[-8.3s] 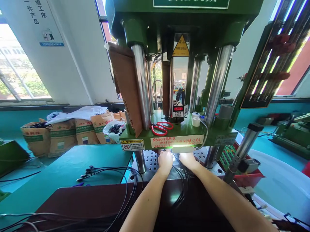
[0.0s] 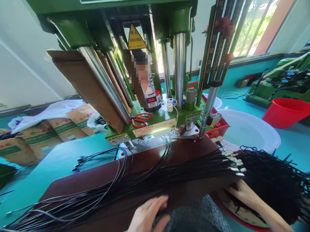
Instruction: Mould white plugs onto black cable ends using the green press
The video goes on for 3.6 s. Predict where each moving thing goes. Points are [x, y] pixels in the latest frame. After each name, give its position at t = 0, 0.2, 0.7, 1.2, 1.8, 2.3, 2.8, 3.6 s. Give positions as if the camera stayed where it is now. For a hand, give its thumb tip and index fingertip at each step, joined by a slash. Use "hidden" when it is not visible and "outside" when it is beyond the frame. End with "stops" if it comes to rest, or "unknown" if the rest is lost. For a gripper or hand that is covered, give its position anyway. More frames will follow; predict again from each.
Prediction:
bundle of black cables with metal connectors: hidden hidden hidden hidden [201, 172] [194, 155] stops
left hand: [171, 206]/[172, 191] [181, 178]/[182, 167] [184, 161]/[183, 161] [179, 158]/[179, 159] unknown
right hand: [227, 184]/[224, 179] [231, 187]/[227, 178] outside/[211, 200] [196, 182]/[190, 175] [210, 149]/[206, 149] [219, 155]/[216, 151] [215, 148]/[208, 146] [219, 151]/[211, 143]

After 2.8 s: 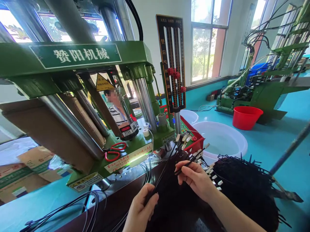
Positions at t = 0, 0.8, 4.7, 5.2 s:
bundle of black cables with metal connectors: [167, 177] [170, 179] [171, 167] [172, 181]
left hand: [159, 193]/[157, 198] [162, 187]/[159, 195] outside unknown
right hand: [183, 167]/[178, 166] [189, 170]/[182, 163] [177, 148]/[177, 151] [183, 156]/[181, 161]

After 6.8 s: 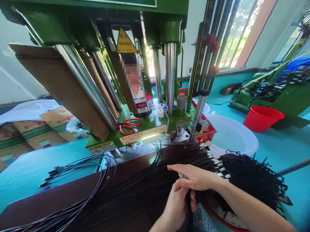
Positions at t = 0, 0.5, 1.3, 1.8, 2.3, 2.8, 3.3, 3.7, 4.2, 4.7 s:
slotted metal holder bar: hidden [169, 146] [189, 163] [187, 163] [184, 162] [188, 162] [182, 164] [188, 163] [185, 168] [184, 166]
bundle of black cables with metal connectors: [186, 203] [172, 198] [184, 205] [179, 195] [183, 200] [182, 196] [179, 196] [176, 194] [178, 195] [176, 194]
left hand: [188, 178]/[190, 185] [175, 173]/[175, 180] [196, 180]/[192, 188] [185, 171]/[183, 176] [194, 176]/[188, 182] [185, 168]/[182, 174] [188, 170]/[184, 178] [173, 164]/[174, 168] [182, 169]/[180, 178] [172, 164]/[171, 171]
right hand: [175, 184]/[166, 167] [178, 149]/[174, 146] [197, 171]/[191, 163] [196, 173]/[190, 164] [195, 174]/[188, 165] [197, 173]/[190, 164] [194, 177]/[187, 166] [197, 172]/[190, 164] [195, 177]/[187, 168] [195, 175]/[188, 167]

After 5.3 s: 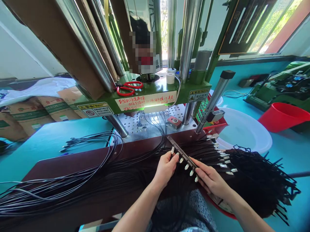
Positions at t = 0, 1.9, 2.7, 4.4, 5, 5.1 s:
slotted metal holder bar: hidden hidden hidden [172, 120] [168, 126] [170, 126]
small bundle of black cables: [162, 138] [161, 137] hidden [164, 134] [99, 180] [70, 170]
bundle of black cables with metal connectors: [175, 177] [175, 164] stops
left hand: [181, 153]/[177, 160] [159, 130]/[156, 127] unknown
right hand: [195, 169]/[188, 158] [168, 118]/[166, 117] [194, 139]/[187, 132] [171, 103]/[169, 106] [184, 119]/[182, 120] [185, 120]/[184, 121]

